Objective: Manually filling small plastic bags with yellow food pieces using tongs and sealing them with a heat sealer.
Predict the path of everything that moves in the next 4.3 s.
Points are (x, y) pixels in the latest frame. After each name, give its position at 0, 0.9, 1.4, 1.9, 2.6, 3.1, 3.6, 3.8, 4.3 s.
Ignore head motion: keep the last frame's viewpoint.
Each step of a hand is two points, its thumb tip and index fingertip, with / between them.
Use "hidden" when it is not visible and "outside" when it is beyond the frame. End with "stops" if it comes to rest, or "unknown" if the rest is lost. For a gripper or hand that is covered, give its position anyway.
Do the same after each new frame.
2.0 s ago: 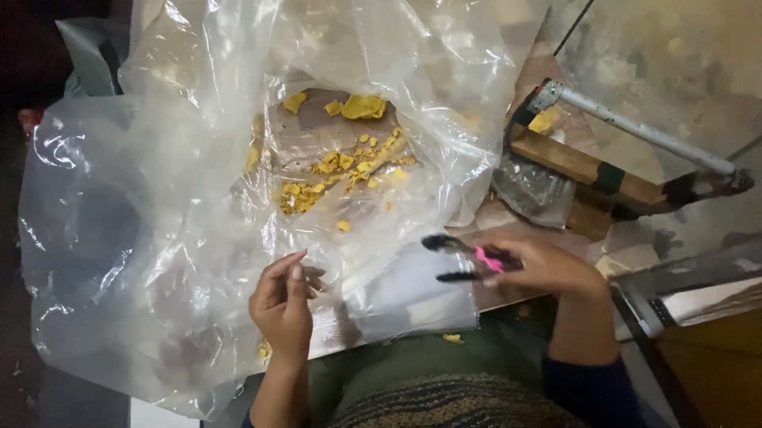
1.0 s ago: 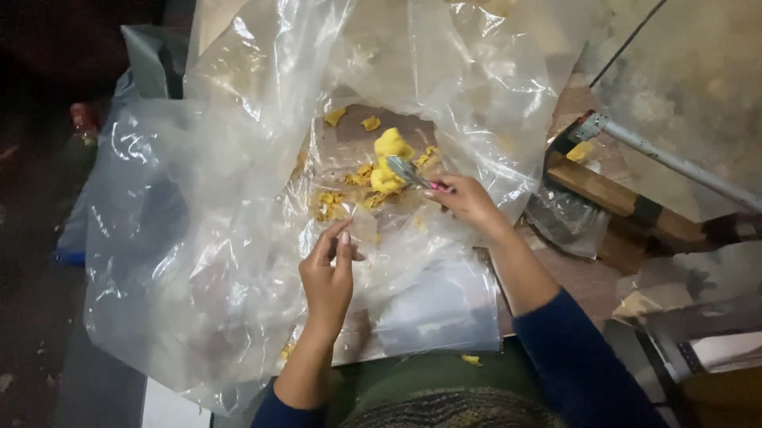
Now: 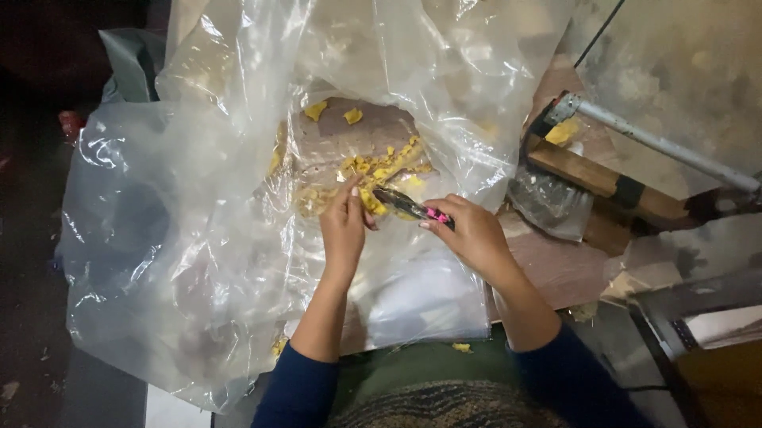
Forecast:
metal tongs with pink clip: (414, 208) (428, 218) (416, 216) (428, 215) (397, 155) (404, 150) (411, 146) (425, 167) (437, 174)
small clear plastic bag: (345, 193) (345, 198) (364, 180) (364, 183) (340, 248) (332, 296) (351, 280) (358, 267) (365, 243)
clump of yellow chips: (373, 196) (355, 191) (360, 169) (359, 176) (324, 249) (287, 293) (326, 282) (346, 266) (361, 254)
large yellow chip: (276, 157) (276, 157) (276, 157) (276, 157) (276, 157) (311, 157) (353, 157) (368, 189) (374, 205)
left hand: (353, 192)/(359, 178) (366, 205)/(369, 183) (405, 231)/(415, 207) (374, 191)/(389, 175) (356, 260)/(325, 213) (326, 305)/(336, 254) (351, 275)/(357, 244) (373, 273)/(360, 235) (380, 264)/(353, 224)
right hand: (427, 222)/(422, 205) (440, 233)/(435, 210) (426, 233)/(425, 212) (459, 229)/(449, 206) (404, 184)/(402, 155) (307, 172)/(302, 182) (419, 162)/(421, 140) (446, 179)/(437, 155) (462, 202)/(456, 161)

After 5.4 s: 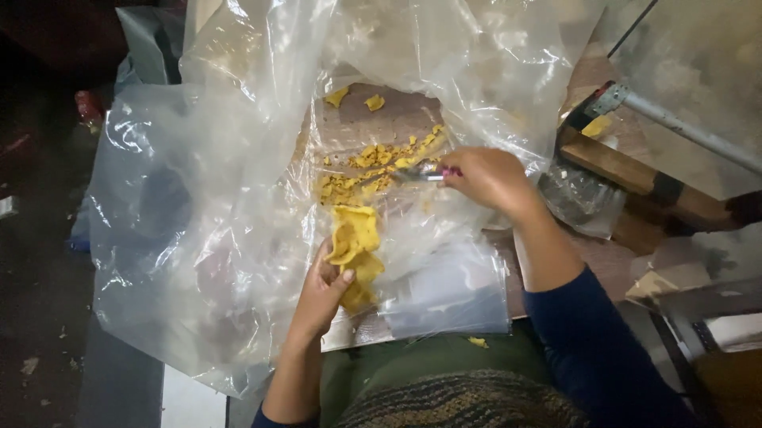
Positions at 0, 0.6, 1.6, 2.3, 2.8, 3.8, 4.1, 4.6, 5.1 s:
metal tongs with pink clip: (426, 174) (407, 196) (504, 253) (569, 239) stops
small clear plastic bag: (356, 258) (343, 258) (390, 261) (455, 284) (484, 265) (591, 226) (600, 208) (625, 195) (623, 191)
clump of yellow chips: (360, 281) (348, 283) (394, 286) (455, 305) (483, 281) (592, 247) (601, 219) (617, 220) (614, 217)
large yellow chip: (354, 232) (336, 233) (400, 233) (493, 264) (527, 257) (656, 221) (658, 202) (688, 178) (682, 174)
left hand: (351, 269)/(334, 230) (338, 269)/(326, 236) (384, 261)/(378, 223) (460, 272)/(456, 238) (492, 238)/(492, 237) (582, 186)/(597, 178) (604, 171)/(600, 167) (652, 127)/(649, 130) (640, 124)/(633, 127)
right hand: (444, 187)/(442, 178) (428, 206)/(425, 198) (513, 278)/(510, 240) (482, 249)/(485, 248) (499, 234)/(500, 232) (658, 206)/(664, 183) (665, 203)/(668, 202) (718, 174)/(711, 174) (721, 168)/(712, 171)

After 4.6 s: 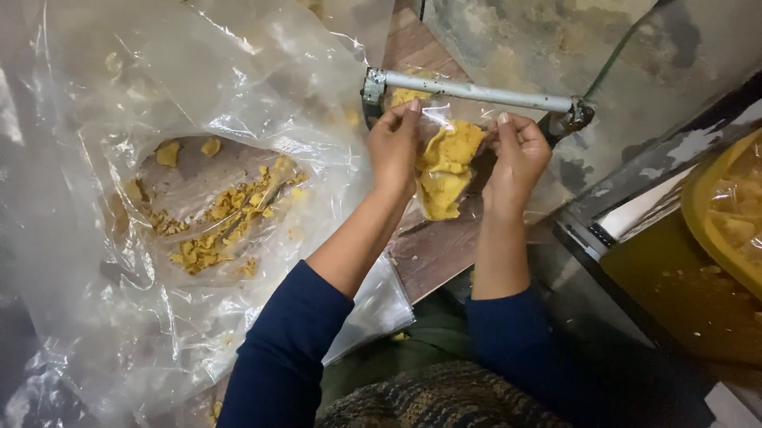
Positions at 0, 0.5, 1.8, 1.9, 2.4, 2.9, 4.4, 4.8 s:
small clear plastic bag: (449, 162) (446, 158) (380, 209) (384, 210) (462, 199) outside outside outside
clump of yellow chips: (442, 193) (439, 189) (370, 245) (377, 251) (454, 226) hidden hidden hidden
large yellow chip: (452, 146) (450, 143) (379, 204) (384, 205) (468, 193) hidden hidden hidden
left hand: (421, 102)/(426, 102) (416, 100)/(418, 101) (350, 224)/(315, 160) (391, 231)/(349, 178) (471, 215)/(438, 163) (509, 252)/(490, 168) (346, 309)/(339, 285) (315, 302)/(322, 296)
right hand: (506, 117)/(501, 120) (504, 112)/(498, 118) (359, 230)/(378, 207) (376, 225)/(393, 203) (461, 213)/(471, 201) outside (353, 286)/(353, 282) (348, 274)/(342, 267)

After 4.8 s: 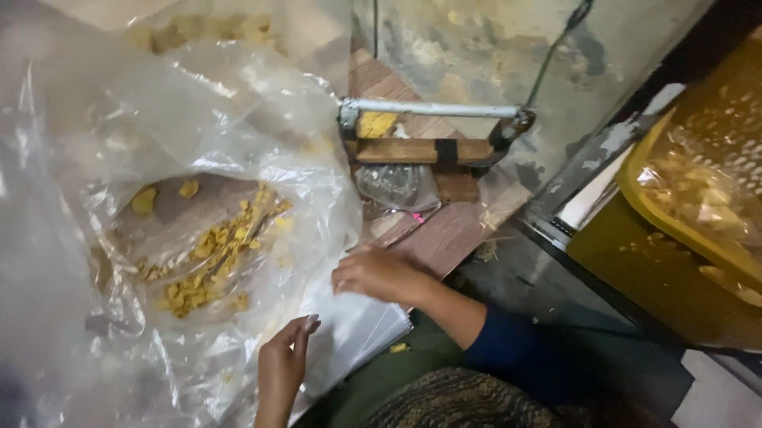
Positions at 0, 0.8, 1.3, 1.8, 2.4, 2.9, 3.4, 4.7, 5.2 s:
metal tongs with pink clip: (405, 224) (405, 224) (405, 224) (394, 238) (359, 225) (199, 151) hidden (207, 228) (230, 241)
small clear plastic bag: (339, 311) (303, 329) (308, 325) (267, 350) (226, 371) (234, 376) (241, 364) (229, 392) (179, 357)
curled yellow chip: hidden hidden hidden hidden hidden hidden hidden (163, 272) (163, 307)
left hand: (310, 326)/(316, 320) (311, 331)/(302, 346) (288, 332)/(295, 314) (240, 355)/(246, 341) (204, 373)/(208, 358) (219, 378)/(227, 365) (225, 363)/(235, 351) (212, 400)/(223, 383) (172, 378)/(168, 356)
right hand: (340, 292)/(333, 287) (303, 354)/(316, 331) (372, 282)/(357, 257) (404, 258)/(400, 212) (362, 256)/(355, 218) (183, 157)/(202, 157) (121, 128)/(129, 129) (223, 223)/(220, 208) (248, 239)/(238, 219)

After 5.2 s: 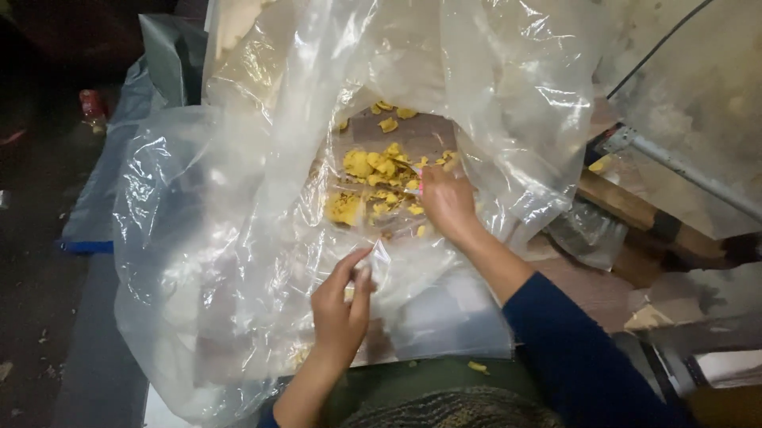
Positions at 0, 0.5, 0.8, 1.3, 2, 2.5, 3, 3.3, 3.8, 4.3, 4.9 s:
metal tongs with pink clip: (407, 188) (464, 198) (489, 231) (467, 244) (465, 253) (458, 250) (469, 246) (467, 253) (473, 215) (455, 202) (450, 192)
small clear plastic bag: (376, 259) (378, 224) (381, 210) (382, 216) (379, 219) (374, 213) (371, 212) (378, 213) (408, 222) (422, 225) (392, 205)
clump of yellow chips: (379, 169) (412, 173) (426, 199) (410, 222) (413, 248) (411, 215) (402, 214) (395, 213) (438, 233) (436, 224) (422, 202)
left hand: (365, 272)/(368, 252) (378, 220)/(381, 208) (384, 210)/(385, 199) (381, 211)/(391, 198) (390, 221)/(400, 203) (399, 230)/(400, 199) (391, 225)/(390, 196) (416, 238)/(423, 213) (417, 226)/(422, 201) (421, 225)/(426, 202) (397, 205)/(393, 177)
right hand: (425, 196)/(428, 175) (473, 222)/(472, 203) (494, 254)/(490, 231) (479, 262)/(475, 238) (488, 262)/(480, 243) (466, 269)/(467, 244) (485, 272)/(485, 243) (480, 273)/(477, 250) (449, 257)/(466, 247) (439, 217)/(449, 232) (429, 219)/(439, 209)

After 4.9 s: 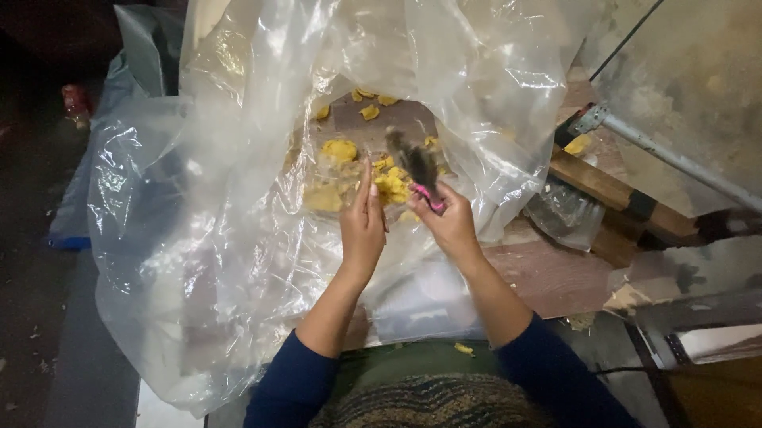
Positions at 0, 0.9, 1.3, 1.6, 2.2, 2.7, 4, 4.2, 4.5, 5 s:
metal tongs with pink clip: (419, 175) (426, 176) (423, 178) (412, 179) (432, 165) (410, 187) (420, 199) (408, 210) (409, 172) (413, 190)
small clear plastic bag: (364, 190) (359, 194) (361, 192) (358, 191) (377, 193) (360, 193) (376, 197) (374, 207) (381, 207) (339, 206)
clump of yellow chips: (394, 187) (397, 185) (396, 187) (391, 191) (386, 194) (386, 194) (388, 196) (377, 207) (384, 207) (343, 210)
left hand: (369, 190)/(365, 162) (388, 202)/(377, 163) (380, 204)/(373, 169) (378, 205)/(371, 171) (365, 201)/(365, 169) (382, 216)/(367, 178) (384, 219)/(360, 168) (379, 211)/(363, 167) (403, 228)/(374, 181) (343, 221)/(326, 195)
right hand: (401, 203)/(412, 193) (410, 199)/(420, 201) (418, 199)/(423, 198) (408, 200)/(414, 195) (415, 192)/(423, 183) (395, 217)/(406, 206) (410, 222)/(415, 205) (402, 234)/(406, 214) (394, 211)/(403, 195) (417, 207)/(434, 193)

